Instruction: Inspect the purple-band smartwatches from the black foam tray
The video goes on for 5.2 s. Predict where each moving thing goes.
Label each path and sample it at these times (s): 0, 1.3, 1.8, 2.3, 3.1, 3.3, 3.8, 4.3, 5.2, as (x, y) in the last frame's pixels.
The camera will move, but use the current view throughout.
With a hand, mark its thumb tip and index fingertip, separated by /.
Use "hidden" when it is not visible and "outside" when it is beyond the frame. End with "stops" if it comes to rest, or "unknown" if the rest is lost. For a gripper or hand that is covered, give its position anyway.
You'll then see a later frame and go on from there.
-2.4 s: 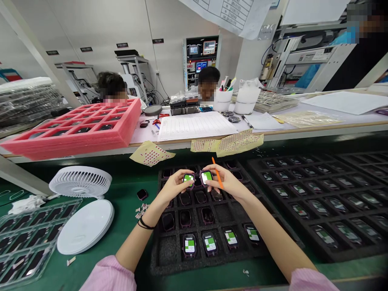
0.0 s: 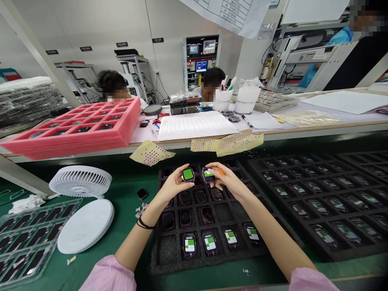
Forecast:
orange plastic pry stick: (219, 171) (217, 187) (214, 187) (250, 198) (249, 200) (247, 200) (243, 184) (217, 182) (217, 180)
purple smartwatch: (188, 174) (198, 191) (198, 192) (194, 188) (198, 190) (198, 190) (195, 185) stops
purple smartwatch: (209, 174) (205, 189) (204, 189) (201, 186) (204, 188) (204, 189) (201, 183) (201, 180) (201, 179)
left hand: (195, 183)/(191, 164) (203, 196)/(206, 179) (203, 197)/(206, 181) (200, 196)/(199, 176) (202, 196)/(204, 178) (202, 197)/(203, 179) (200, 191)/(200, 174) (203, 191)/(199, 171) (200, 189)/(200, 177)
right hand: (208, 169)/(206, 169) (204, 191)/(197, 182) (200, 195)/(193, 182) (248, 188)/(224, 197) (241, 186)/(219, 198) (239, 186)/(217, 198) (231, 176)/(221, 186) (199, 187)/(216, 186) (201, 185)/(216, 185)

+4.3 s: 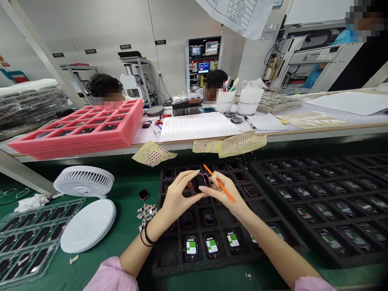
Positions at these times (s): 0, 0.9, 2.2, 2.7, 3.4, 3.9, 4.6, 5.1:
orange plastic pry stick: (219, 184) (219, 182) (243, 205) (236, 210) (218, 198) (223, 194) (215, 203) (224, 203)
purple smartwatch: (195, 185) (196, 184) (194, 179) (194, 179) (195, 183) (197, 180) (197, 186) (206, 195)
purple smartwatch: (203, 182) (204, 180) (227, 208) (225, 214) hidden hidden hidden hidden
left hand: (206, 193)/(201, 172) (202, 191)/(202, 179) (198, 188)/(193, 171) (199, 188)/(194, 172) (198, 185)/(192, 172) (197, 184)/(196, 169) (197, 186)/(200, 175) (209, 195)/(212, 182)
right hand: (201, 188)/(219, 188) (203, 187)/(218, 186) (225, 198)/(240, 211) (223, 208)/(238, 217) (197, 201)/(201, 196) (210, 188)/(202, 180) (202, 196)/(197, 181) (209, 197)/(202, 190)

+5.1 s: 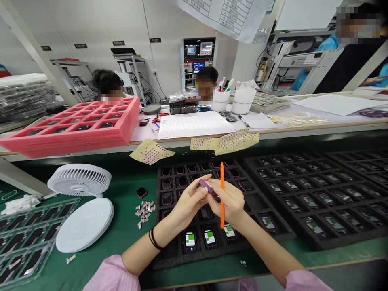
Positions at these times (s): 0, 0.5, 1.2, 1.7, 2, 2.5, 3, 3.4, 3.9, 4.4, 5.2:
orange plastic pry stick: (222, 195) (237, 199) (261, 208) (235, 229) (218, 232) (223, 228) (226, 173) (218, 170) stops
purple smartwatch: (206, 187) (219, 200) (242, 204) stops
purple smartwatch: (190, 239) (190, 239) (190, 239) (190, 239) (191, 240) (191, 214) (194, 178) (191, 175) (191, 174) (192, 174) (190, 170)
purple smartwatch: (209, 237) (209, 237) (209, 237) (209, 237) (209, 236) (211, 233) (212, 177) (205, 174) (206, 174) (209, 173) (206, 171)
left hand: (208, 187)/(210, 176) (217, 204)/(212, 181) (200, 212)/(199, 212) (186, 249)/(190, 232) (185, 249)/(192, 234) (194, 228)/(192, 208) (196, 175)/(194, 169) (195, 172)/(192, 168) (193, 170)/(193, 168) (191, 170)/(193, 165) (194, 175)/(192, 161)
right hand: (208, 190)/(201, 183) (220, 204)/(217, 194) (247, 203)/(247, 208) (223, 223)/(221, 223) (210, 232)/(206, 223) (213, 221)/(205, 221) (213, 173)/(208, 169) (206, 174)/(201, 167) (207, 173)/(202, 168) (211, 168)/(205, 165) (208, 176)/(203, 164)

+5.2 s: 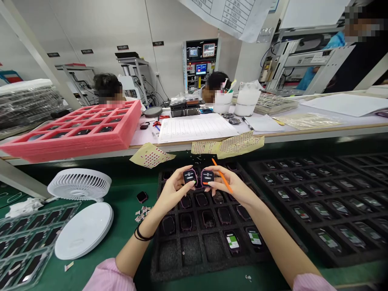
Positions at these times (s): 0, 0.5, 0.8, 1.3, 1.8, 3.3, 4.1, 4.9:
left hand: (195, 182)/(192, 167) (192, 177)/(193, 168) (192, 177)/(193, 169) (194, 179)/(193, 172) (192, 176)/(195, 176) (194, 179)/(195, 172) stops
right hand: (209, 183)/(205, 170) (208, 182)/(204, 172) (208, 178)/(205, 172) (208, 181)/(205, 173) (209, 176)/(206, 176) (209, 175)/(206, 172) (206, 187)/(206, 173) (211, 174)/(208, 172)

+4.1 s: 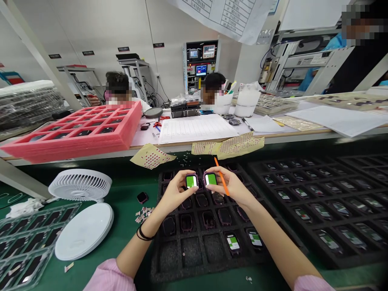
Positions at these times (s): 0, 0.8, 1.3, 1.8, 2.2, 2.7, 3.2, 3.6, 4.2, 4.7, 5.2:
orange plastic pry stick: (222, 176) (225, 174) (225, 175) (222, 175) (214, 186) (222, 191) (219, 192) (252, 180) (249, 195) stops
purple smartwatch: (192, 182) (193, 183) (191, 182) (193, 181) (197, 192) (199, 197) (200, 199) (197, 192) stops
purple smartwatch: (210, 179) (212, 180) (211, 180) (209, 181) (205, 188) (206, 195) (207, 195) (203, 190) stops
left hand: (198, 187)/(195, 175) (195, 181)/(197, 173) (195, 181)/(196, 173) (201, 192)/(197, 171) (198, 195)/(203, 181) (206, 203)/(209, 185) (207, 205)/(211, 188) (201, 198)/(201, 179) (201, 199)/(202, 181) (203, 201)/(205, 182) (202, 198)/(202, 179)
right hand: (206, 188)/(206, 174) (211, 175)/(208, 173) (212, 174)/(208, 172) (210, 175)/(205, 173) (201, 190)/(197, 178) (206, 201)/(201, 190) (204, 207)/(199, 191) (248, 172)/(226, 172) (236, 186)/(217, 195) (236, 190)/(216, 199) (234, 186)/(217, 193)

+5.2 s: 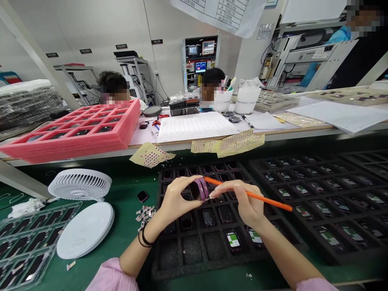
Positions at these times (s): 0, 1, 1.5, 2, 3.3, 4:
orange plastic pry stick: (248, 193) (217, 188) (218, 186) (218, 186) (273, 195) (265, 230)
purple smartwatch: (198, 190) (194, 186) (194, 186) (194, 186) (172, 238) (168, 249)
purple smartwatch: (204, 188) (200, 184) (200, 181) (200, 180) (259, 193) (263, 207)
left hand: (201, 196)/(202, 178) (203, 192)/(202, 175) (201, 191)/(206, 181) (201, 190)/(205, 185) (173, 245)/(177, 227) (227, 253)/(226, 239)
right hand: (233, 185)/(217, 192) (199, 192)/(216, 192) (200, 189)/(217, 191) (202, 188)/(217, 191) (257, 191)/(271, 202) (253, 226)/(252, 228)

